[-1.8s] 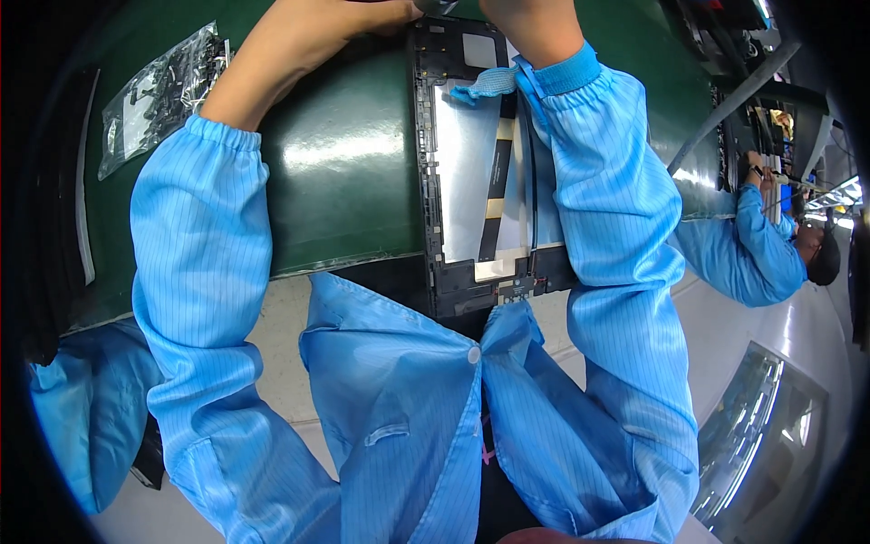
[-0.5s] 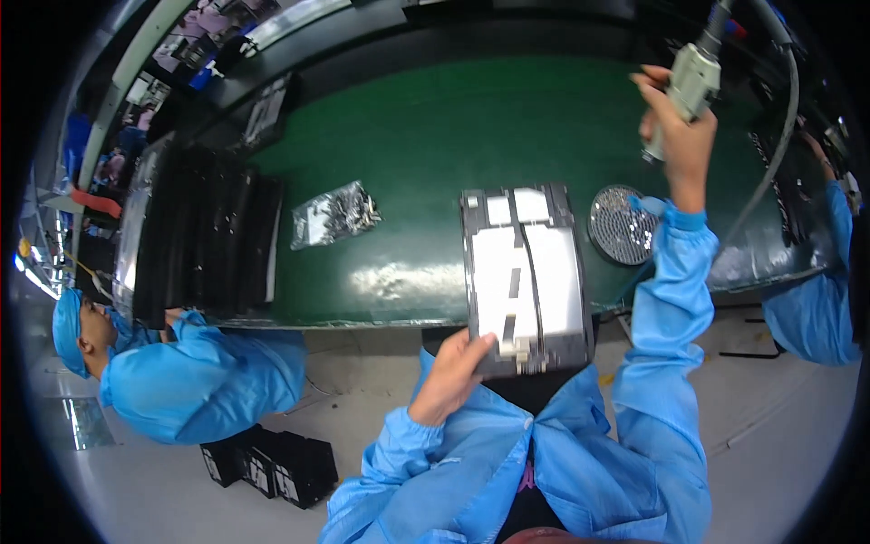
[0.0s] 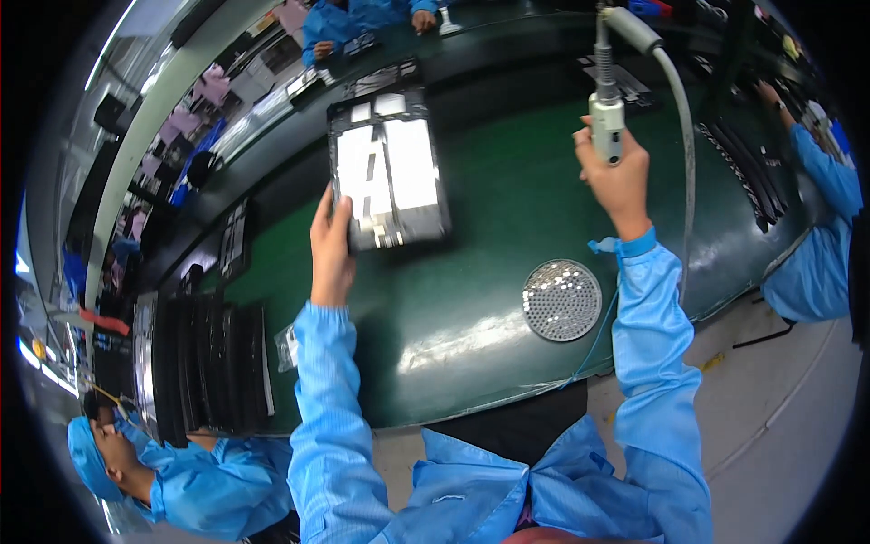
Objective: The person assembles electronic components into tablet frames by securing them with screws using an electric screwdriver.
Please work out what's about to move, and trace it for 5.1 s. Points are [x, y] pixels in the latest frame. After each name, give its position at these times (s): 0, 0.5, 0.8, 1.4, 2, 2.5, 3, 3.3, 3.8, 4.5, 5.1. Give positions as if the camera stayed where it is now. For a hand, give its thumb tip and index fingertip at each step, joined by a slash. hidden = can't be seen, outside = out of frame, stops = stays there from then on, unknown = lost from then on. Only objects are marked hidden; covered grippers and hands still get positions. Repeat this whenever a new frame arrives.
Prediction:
pale green electric screwdriver: [608, 125] [565, 153] [546, 168] [572, 159] [611, 140] [623, 142] [616, 138] [582, 153] [584, 157] [601, 243] [593, 244]
black tablet frame with silver panel: [387, 170] [375, 154] [338, 178] stops
black tablet frame with silver panel: [620, 84] [620, 84] [620, 84] [602, 86] [430, 238] [444, 339] [452, 334] stops
left hand: [343, 201]/[346, 187] [366, 156]/[355, 148] [550, 100]/[538, 108] [606, 83]/[591, 90] [395, 280]/[369, 250] [410, 374]/[389, 353] [334, 339]/[325, 334] [334, 338]/[321, 342] [314, 286]/[309, 276] [390, 245]/[389, 233] [389, 246]/[388, 233]
right hand: [580, 136]/[586, 133] [550, 163]/[557, 144] [542, 181]/[556, 151] [574, 177]/[598, 144] [591, 152]/[601, 139] [586, 150]/[591, 135] [576, 153]/[580, 141] [557, 170]/[569, 159] [557, 185]/[555, 171] [553, 271]/[539, 247] [544, 265]/[533, 248]

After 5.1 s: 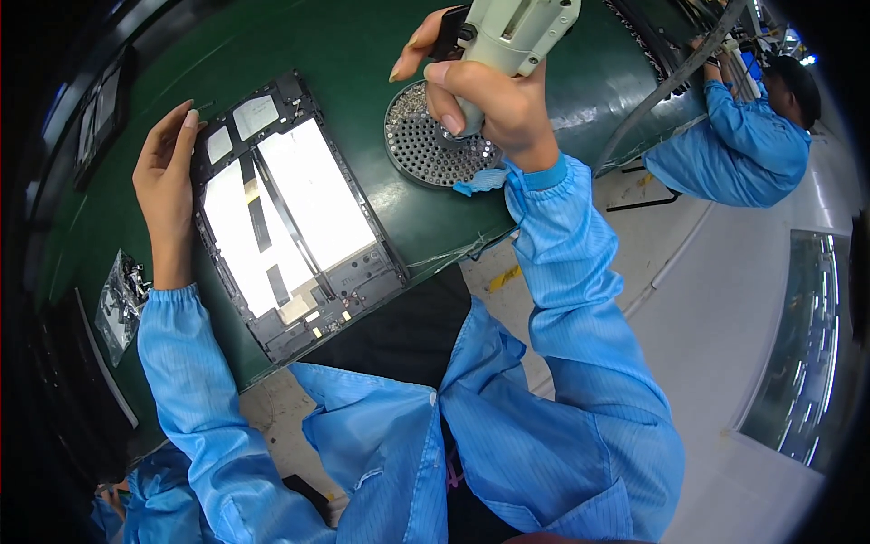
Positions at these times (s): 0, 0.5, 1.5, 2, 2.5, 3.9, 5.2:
pale green electric screwdriver: [514, 38] [518, 40] [177, 151] [174, 172] [185, 181] [156, 176] [224, 14]
small flex cable component: [201, 107] [199, 107] [226, 170] [225, 170] [228, 166] hidden hidden
left hand: [190, 120]/[189, 105] [187, 118]/[190, 103] [209, 180]/[218, 169] [213, 179]/[219, 164] [211, 178]/[219, 163] [197, 173]/[209, 165] [229, 181]/[236, 176]
right hand: [429, 71]/[412, 46] [437, 71]/[420, 50] [112, 114]/[97, 101] [111, 127]/[105, 117] [118, 128]/[111, 117] [111, 156]/[116, 159] [186, 72]/[176, 55]

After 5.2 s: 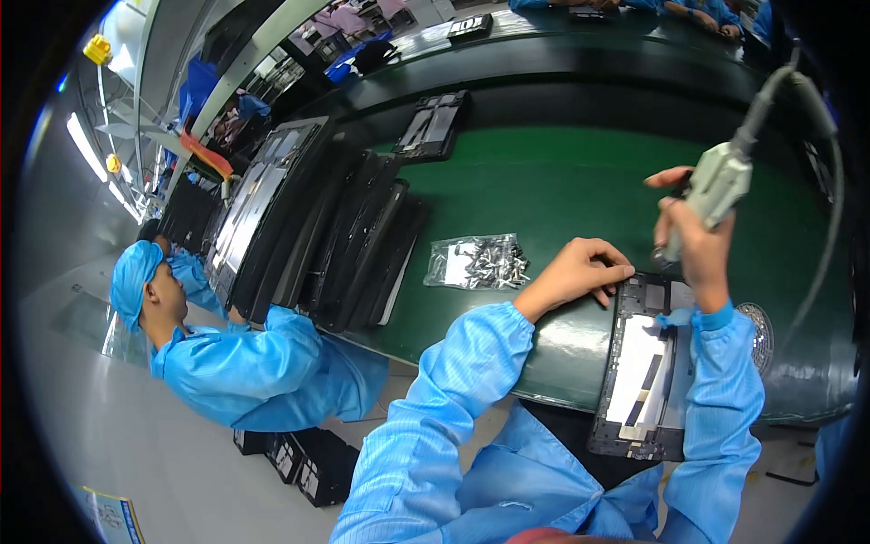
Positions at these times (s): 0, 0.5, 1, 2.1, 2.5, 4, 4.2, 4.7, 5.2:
pale green electric screwdriver: [712, 190] hidden hidden [833, 235] [821, 227] [786, 207] [795, 214] [804, 225] [834, 220]
black tablet frame with silver panel: [647, 370] [647, 370] [647, 370] [651, 208] [637, 106] [563, 112] stops
black tablet frame with silver panel: hidden hidden hidden [831, 186] [831, 186] [812, 178] [804, 173] [817, 144] [693, 291]
left hand: [631, 273]/[629, 270] [631, 276]/[628, 272] [612, 320]/[601, 318] [580, 254]/[586, 243] [595, 99]/[601, 111] [787, 165]/[764, 165] [781, 170]/[762, 166] [771, 119]/[760, 108] [628, 317]/[599, 257]

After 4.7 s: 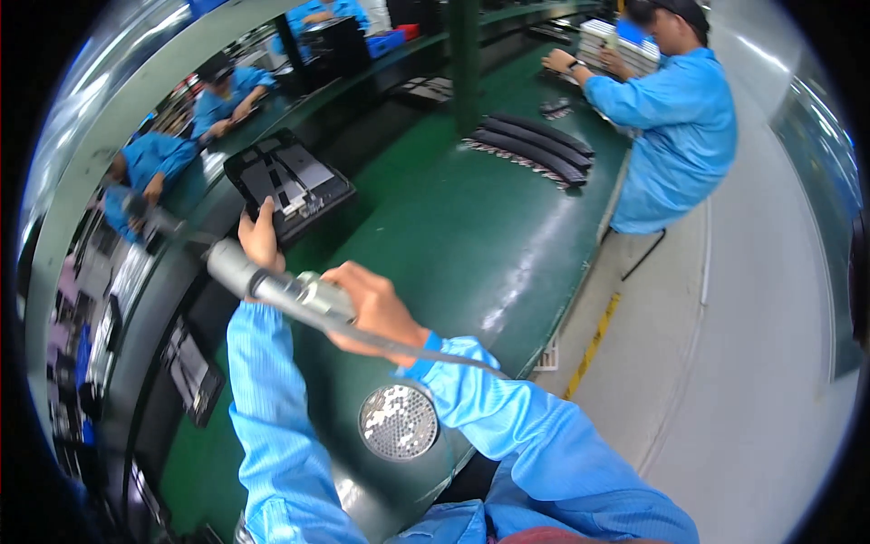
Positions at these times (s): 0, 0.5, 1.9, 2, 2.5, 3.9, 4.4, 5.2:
pale green electric screwdriver: [321, 298] [344, 234] [366, 376] [368, 388] [363, 428] [350, 428] [360, 420] [357, 426]
black tablet frame with silver panel: [290, 182] [297, 498] [352, 503] [352, 503] [352, 503] [354, 501] [359, 511] [364, 502]
small flex cable component: hidden hidden [265, 538] [264, 540] [228, 458] [259, 441] [273, 449] [268, 449]
left hand: [262, 209]/[256, 204] [316, 516]/[273, 498] [269, 543]/[264, 541] outside/[263, 543] [232, 466]/[224, 455] [255, 452]/[253, 439] [268, 462]/[270, 451] [265, 461]/[264, 449]
right hand: [320, 320]/[319, 287] [326, 264]/[327, 247] [328, 376]/[311, 358] [334, 390]/[314, 371] [343, 449]/[317, 431] [338, 458]/[318, 451] [348, 448]/[322, 441] [345, 455]/[326, 448]

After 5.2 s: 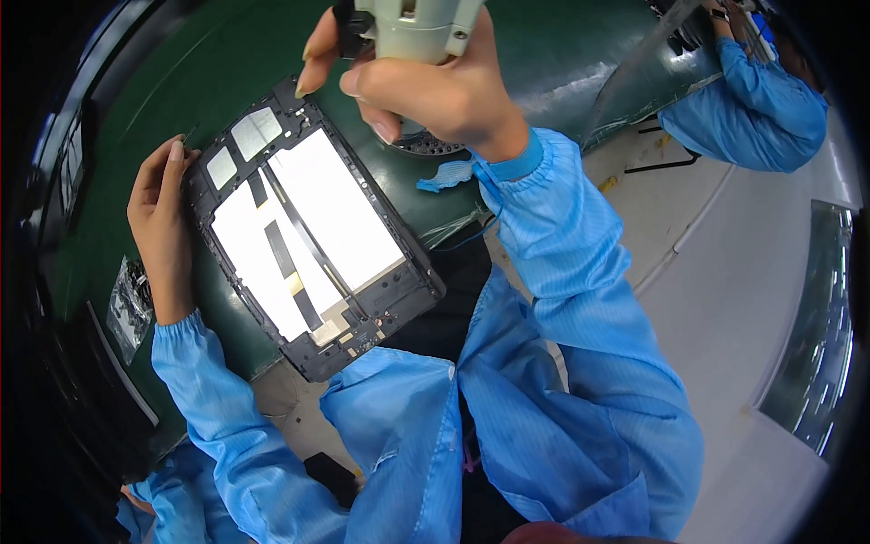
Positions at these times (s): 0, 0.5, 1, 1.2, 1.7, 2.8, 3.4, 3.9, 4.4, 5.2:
pale green electric screwdriver: [415, 30] [395, 30] [406, 19] [418, 11] [181, 177] [174, 202] [172, 215] [160, 221] [143, 159] hidden
black tablet frame with silver panel: [310, 228] [316, 228] [312, 235] [310, 236] [335, 264] [337, 255] stops
small flex cable component: [188, 133] [182, 140] [192, 138] [198, 136] [219, 170] [230, 164] hidden hidden hidden hidden
left hand: [175, 149]/[181, 138] [170, 153]/[176, 140] [182, 153]/[186, 139] [186, 154]/[192, 140] [200, 188]/[210, 175] [211, 183]/[218, 168] [211, 186]/[219, 174] [205, 186]/[213, 173] [298, 368]/[322, 347] [349, 330]/[332, 313]
right hand: [345, 85]/[315, 61] [328, 89]/[304, 72] [344, 80]/[312, 50] [345, 74]/[306, 47] [115, 149]/[91, 141] [108, 159]/[97, 165] [98, 175]/[96, 187] [93, 196]/[103, 207] [102, 178]/[98, 179] outside

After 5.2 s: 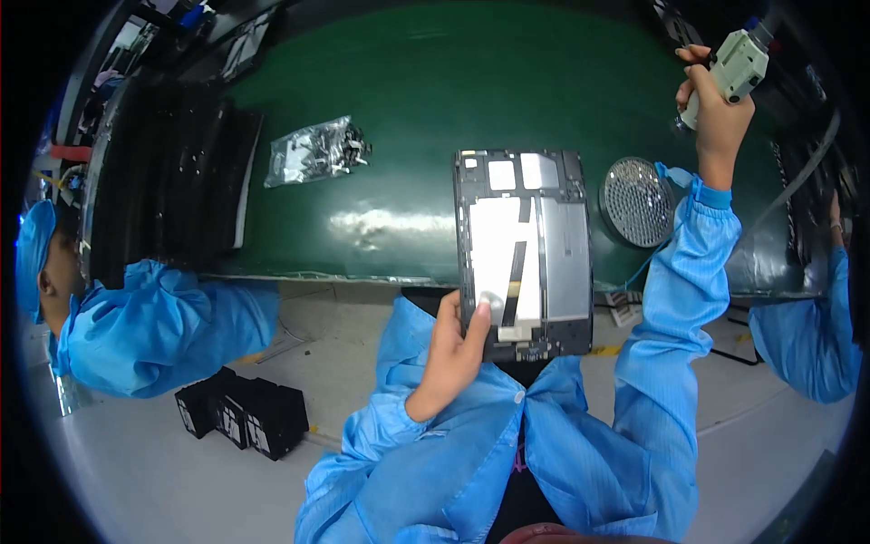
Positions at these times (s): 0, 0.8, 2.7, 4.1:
pale green electric screwdriver: [731, 71] [717, 84] [719, 110] [702, 118]
black tablet frame with silver panel: [523, 256] [449, 8] hidden hidden
black tablet frame with silver panel: hidden [700, 18] [517, 213] [510, 219]
left hand: [487, 310]/[477, 293] [409, 11]/[417, 16] [456, 230]/[435, 196] [341, 110]/[343, 95]
right hand: [692, 61]/[689, 47] [689, 81]/[695, 70] [704, 78]/[699, 64] [681, 91]/[678, 74]

